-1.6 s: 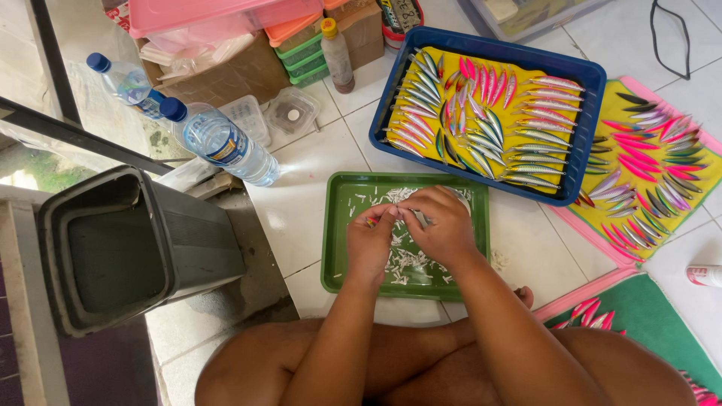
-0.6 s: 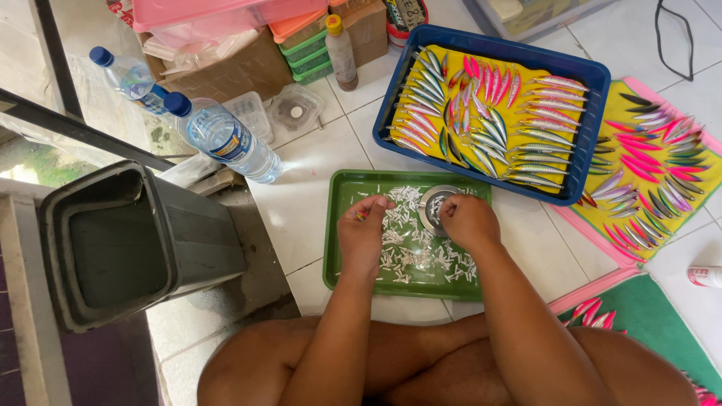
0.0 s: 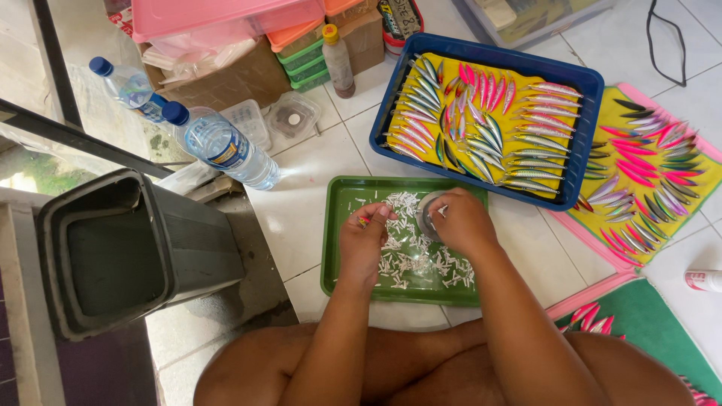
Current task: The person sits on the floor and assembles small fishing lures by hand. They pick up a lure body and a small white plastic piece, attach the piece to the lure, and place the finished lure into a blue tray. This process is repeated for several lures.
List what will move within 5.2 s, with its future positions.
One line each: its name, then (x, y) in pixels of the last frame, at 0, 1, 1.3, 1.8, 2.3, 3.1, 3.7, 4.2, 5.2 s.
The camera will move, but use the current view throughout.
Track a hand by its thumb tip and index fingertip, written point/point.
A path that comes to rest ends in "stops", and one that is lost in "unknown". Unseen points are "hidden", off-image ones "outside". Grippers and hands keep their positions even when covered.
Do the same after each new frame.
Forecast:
pink and white fishing lure: (365, 221) (370, 222) (372, 222) (373, 221) (376, 222) (389, 228) (394, 233) stops
left hand: (385, 208)/(390, 206) (389, 211)/(394, 211) (390, 212)/(396, 213) (388, 212)/(395, 214) (393, 215)/(399, 217) (414, 227)/(411, 218) (412, 227)/(414, 207) (407, 226)/(412, 217) (407, 224)/(410, 216)
right hand: (437, 213)/(433, 213) (414, 214)/(408, 206) (408, 206)/(402, 202) (415, 216)/(420, 217) (411, 210)/(398, 205) (409, 215)/(407, 207) (414, 215)/(409, 208) (409, 222)/(405, 217) (408, 222)/(405, 216)

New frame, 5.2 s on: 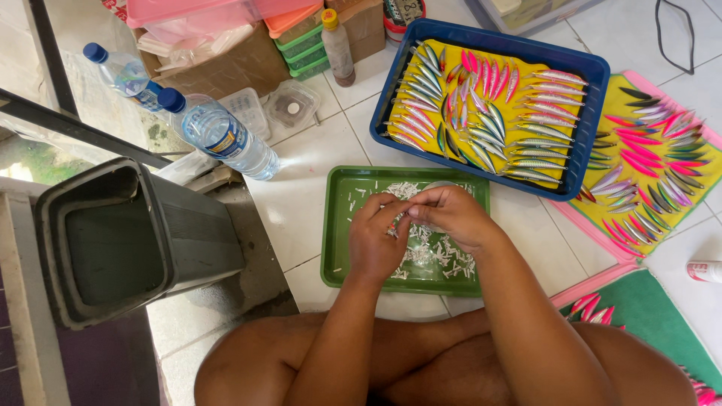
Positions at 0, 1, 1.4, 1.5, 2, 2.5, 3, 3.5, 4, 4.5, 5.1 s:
pink and white fishing lure: (393, 228) (394, 227) (390, 226) (389, 226) (386, 227) (385, 231) (370, 206) (368, 201) (373, 205) (375, 207) (373, 197)
small white plastic piece: hidden hidden (403, 214) (402, 213) (403, 212) (406, 209) (407, 190) (393, 197) (390, 200) (394, 202) hidden
left hand: (408, 213)/(411, 206) (403, 220)/(407, 214) (405, 213)/(403, 212) (406, 214)/(401, 214) (412, 212)/(398, 217) (403, 207)/(404, 213) (374, 213)/(378, 188) (383, 200)/(380, 187) (392, 200)/(387, 196) (395, 202)/(390, 198) (367, 194)/(366, 176)
right hand: (409, 212)/(406, 205) (403, 220)/(402, 211) (405, 217)/(401, 207) (406, 217)/(403, 209) (405, 207)/(402, 206) (405, 205)/(403, 203) (410, 192)/(408, 190) (397, 197)/(395, 195) stops

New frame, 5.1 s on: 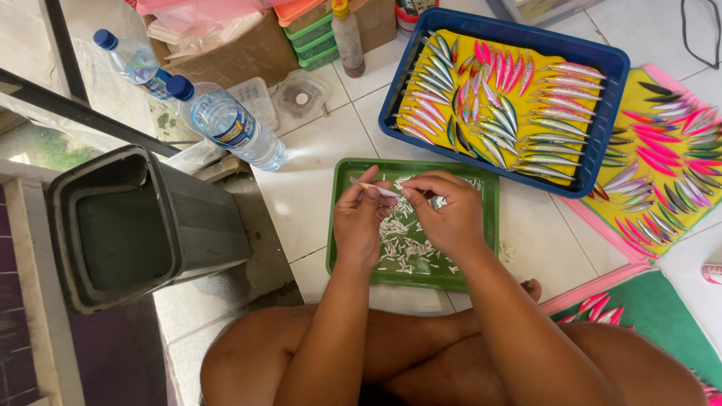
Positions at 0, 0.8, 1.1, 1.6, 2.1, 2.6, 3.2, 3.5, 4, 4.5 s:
left hand: (374, 187)/(374, 169) (389, 191)/(383, 177) stops

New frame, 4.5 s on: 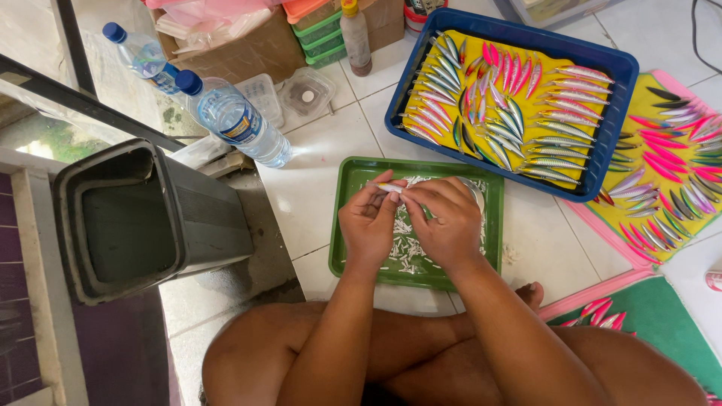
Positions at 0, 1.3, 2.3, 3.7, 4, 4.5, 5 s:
pink and white fishing lure: (389, 188) (391, 189) (391, 189) (410, 187) (426, 155) (471, 50) (488, 52)
left hand: (397, 194)/(391, 175) (399, 194)/(389, 170) (399, 194)/(388, 170) (413, 197)/(405, 172) (415, 195)/(393, 161) (417, 202)/(413, 183) (422, 203)/(420, 187)
right hand: (405, 192)/(402, 193) (407, 197)/(403, 199) (404, 196)/(402, 199) (420, 182)/(415, 170) (440, 153)/(434, 145) (478, 63)/(479, 55) (479, 71)/(492, 47)

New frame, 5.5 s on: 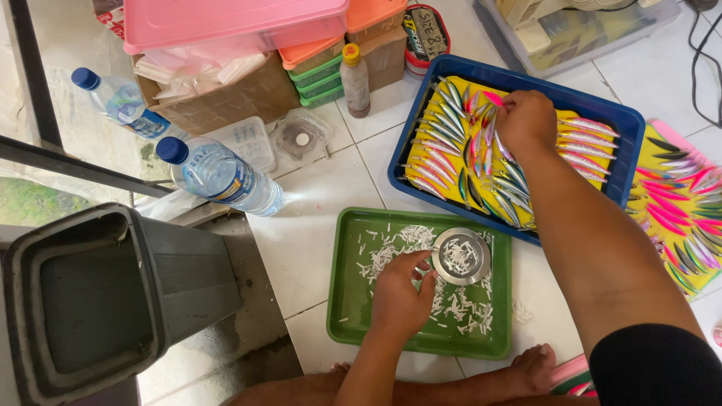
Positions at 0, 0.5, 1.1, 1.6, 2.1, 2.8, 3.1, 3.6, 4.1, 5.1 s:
pink and white fishing lure: (493, 99) (473, 105) (478, 108) (474, 180) (427, 279) (429, 281) (434, 284) (439, 280) (452, 279) (452, 279)
left hand: (432, 271)/(429, 252) (432, 272)/(431, 253) (431, 270)/(429, 253) (424, 268)/(424, 252) (432, 283)/(426, 261) (431, 282)/(431, 263) (435, 285)/(438, 267) (435, 280)/(442, 261) (446, 285)/(446, 263) (449, 286)/(449, 272)
right hand: (502, 106)/(502, 102) (484, 108)/(487, 105) (488, 130)/(491, 133) (498, 210)/(499, 216) (471, 317)/(468, 315) (455, 310)/(460, 307) (445, 322)/(445, 295) (459, 297)/(452, 283) (460, 281)/(467, 256) (459, 285)/(463, 276)

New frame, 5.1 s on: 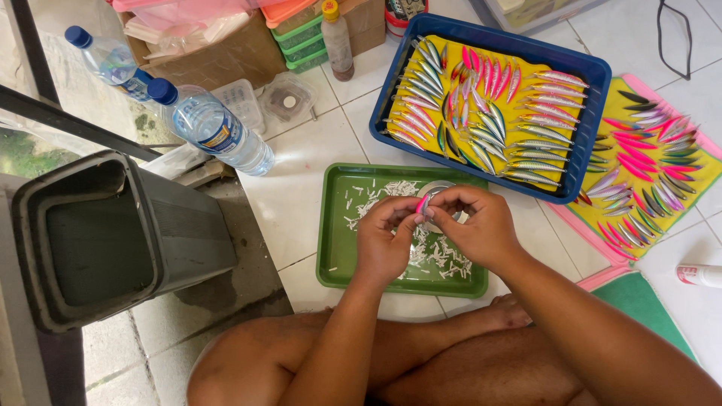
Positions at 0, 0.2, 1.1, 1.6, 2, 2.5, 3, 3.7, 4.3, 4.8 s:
pink and white fishing lure: (423, 206) (423, 206) (421, 207) (423, 209) (426, 212) (431, 214) (407, 211) (396, 231) (392, 231) (389, 230)
left hand: (420, 213)/(420, 199) (421, 215)/(422, 201) (420, 214)/(420, 199) (421, 215)/(423, 201) (424, 218)/(425, 203) (429, 222)/(431, 207) (406, 215)/(410, 203) (426, 214)/(427, 209) stops
right hand: (429, 212)/(432, 203) (427, 213)/(430, 204) (428, 209)/(430, 203) (428, 213)/(431, 208) (430, 215)/(433, 213) (436, 216)/(441, 218) (439, 211)/(443, 208) (431, 214)/(431, 214) stops

